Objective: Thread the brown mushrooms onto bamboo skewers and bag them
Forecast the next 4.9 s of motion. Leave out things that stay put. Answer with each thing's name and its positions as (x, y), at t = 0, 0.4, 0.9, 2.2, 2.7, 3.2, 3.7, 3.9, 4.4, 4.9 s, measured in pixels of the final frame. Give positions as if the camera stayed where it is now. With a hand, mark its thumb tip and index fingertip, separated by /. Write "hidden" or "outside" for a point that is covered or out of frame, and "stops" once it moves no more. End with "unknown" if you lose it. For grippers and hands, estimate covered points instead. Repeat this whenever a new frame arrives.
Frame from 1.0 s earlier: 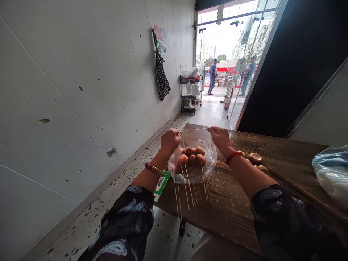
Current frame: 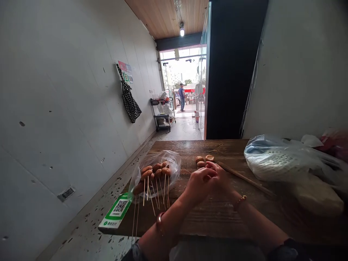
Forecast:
bundle of bamboo skewers: (245, 179) (245, 179) (247, 180) (235, 181) (234, 180) (241, 176) (251, 178) stops
bamboo skewer: hidden hidden hidden hidden hidden (209, 167) (218, 170) (220, 181) (216, 171) (219, 165)
left hand: (216, 179)/(220, 178) (209, 166)/(210, 167) (204, 166)/(205, 166) (209, 168)/(208, 172) (209, 168)/(208, 172) (190, 160)/(190, 164) (191, 160)/(190, 164) (199, 163)/(198, 167) (201, 163)/(201, 166) (207, 169)/(206, 167)
right hand: (206, 170)/(205, 163) (231, 167)/(229, 162) (228, 169)/(227, 166) (214, 170)/(215, 174) (214, 170)/(215, 173) (220, 167)/(223, 170) (235, 163)/(232, 162) (233, 160)/(229, 160) (217, 170)/(215, 171) (218, 167)/(217, 170)

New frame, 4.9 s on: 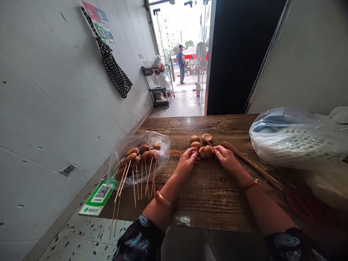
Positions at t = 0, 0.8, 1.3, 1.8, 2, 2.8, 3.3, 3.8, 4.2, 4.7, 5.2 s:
bamboo skewer: (215, 149) (209, 155) (214, 153) (215, 150) (219, 147) (200, 161) stops
large brown mushroom: (209, 152) (201, 157) (202, 159) (202, 156) (192, 150) (183, 150) (182, 150) (183, 151) (184, 151) (184, 151) (177, 153)
left hand: (200, 153)/(199, 151) (195, 154)/(199, 153) (202, 164)/(203, 154) (203, 163)/(204, 153) (194, 150)/(194, 144) (185, 145)/(187, 144) (184, 145)/(185, 144) (185, 145)/(186, 144) (186, 146)/(189, 147) (187, 147)/(190, 145) (184, 146)/(186, 146)
right hand: (214, 150)/(212, 153) (208, 156)/(207, 159) (216, 154)/(214, 156) (217, 152)/(216, 152) (220, 149)/(218, 148) (202, 165)/(196, 158) (201, 166)/(194, 159) (199, 165)/(193, 159) (196, 162)/(191, 157) (198, 161)/(194, 157) (196, 166)/(193, 161)

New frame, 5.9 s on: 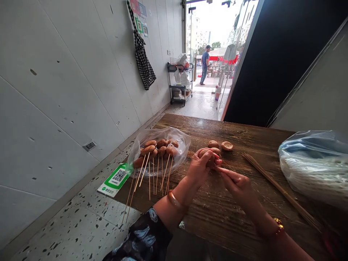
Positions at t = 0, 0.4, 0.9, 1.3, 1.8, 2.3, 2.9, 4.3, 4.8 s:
bamboo skewer: (220, 168) (224, 169) (223, 169) (221, 169) (223, 169) (226, 172) (222, 174) (214, 169) (213, 170)
bamboo skewer: hidden hidden hidden hidden hidden hidden (230, 166) (216, 168) (215, 170)
left hand: (213, 152)/(214, 154) (218, 155)/(216, 156) (217, 153)/(216, 155) (211, 149)/(212, 150) (213, 151)/(213, 153) (210, 147)/(217, 149) (204, 147)/(209, 145) (200, 148)/(202, 146) (201, 147)/(201, 145)
right hand: (220, 174)/(215, 169) (221, 173)/(216, 172) (220, 172)/(215, 169) (219, 173)/(213, 166) (220, 172)/(212, 165) (224, 168)/(216, 165) (234, 169)/(235, 170) (219, 176)/(214, 171) (219, 177)/(214, 171)

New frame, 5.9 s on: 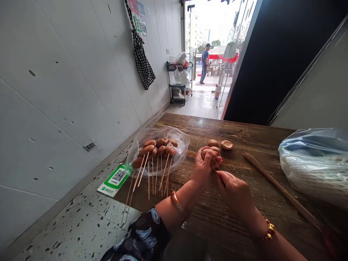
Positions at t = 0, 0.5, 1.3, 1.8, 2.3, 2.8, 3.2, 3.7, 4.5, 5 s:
bamboo skewer: (216, 170) hidden hidden (217, 172) (217, 173) (216, 175) (219, 178) (221, 180) (217, 176) hidden
large brown mushroom: (209, 156) (212, 159) (214, 160) (212, 157) (217, 160) (210, 157) (211, 160) (216, 164) (213, 161) (214, 163)
left hand: (211, 151)/(209, 149) (215, 154)/(213, 151) (216, 153)/(215, 151) (211, 149)/(210, 148) (219, 154)/(217, 153) (206, 148)/(211, 148) (210, 149)/(213, 150) (217, 155)/(218, 157) (212, 150)/(213, 153) (213, 150)/(217, 154)
right hand: (218, 176)/(215, 178) (218, 175)/(215, 176) (218, 173)/(216, 175) (217, 176)/(217, 182) (219, 173)/(218, 179) (221, 170)/(218, 169) (220, 172)/(214, 174) (222, 171)/(219, 178) (215, 173)/(220, 185) (215, 171)/(213, 179)

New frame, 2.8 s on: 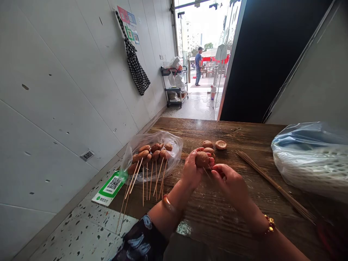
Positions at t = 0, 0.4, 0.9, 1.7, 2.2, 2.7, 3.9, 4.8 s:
bamboo skewer: (209, 177) (211, 180) (213, 181) (209, 177) hidden hidden hidden (267, 186)
bamboo skewer: (213, 172) (214, 173) (217, 174) (212, 174) hidden hidden hidden (268, 180)
large brown mushroom: (202, 159) (203, 162) (208, 166) (205, 163) (206, 164) (204, 166) (226, 168) (238, 165)
left hand: (198, 150)/(203, 150) (201, 151)/(205, 152) (208, 156)/(210, 158) (203, 152)/(206, 155) (204, 152)/(209, 155) (200, 151)/(201, 155) (220, 165)/(222, 159) (211, 165)/(209, 160)
right hand: (213, 171)/(211, 171) (213, 173)/(207, 176) (215, 172)/(213, 179) (207, 175)/(213, 187) (207, 173)/(207, 181) (208, 176)/(210, 172) (221, 169)/(220, 161) (231, 164)/(229, 159)

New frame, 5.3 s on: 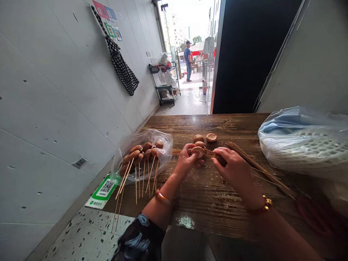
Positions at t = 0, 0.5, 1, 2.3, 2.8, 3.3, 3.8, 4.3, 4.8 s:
large brown mushroom: (221, 159) (218, 161) (218, 160) (223, 156) (218, 159) (218, 160) (218, 160) (216, 161) (213, 162)
brown mushroom: (197, 152) (199, 151) (199, 156) (210, 159) (196, 151) (195, 152) (196, 153) (197, 155) (198, 156)
left hand: (202, 152)/(199, 149) (196, 148)/(199, 144) (203, 155)/(203, 151) (209, 166)/(214, 158) (194, 148)/(196, 144) (194, 148)/(196, 144) (195, 149)/(199, 145) (197, 149)/(199, 147) (198, 150)/(199, 148)
right hand: (214, 159)/(212, 154) (212, 160)/(210, 155) (212, 160)/(211, 156) (217, 156)/(217, 150) (212, 160)/(211, 154) (212, 160)/(210, 155) (211, 160)/(210, 156) (210, 161)/(208, 156) (207, 161)/(206, 157)

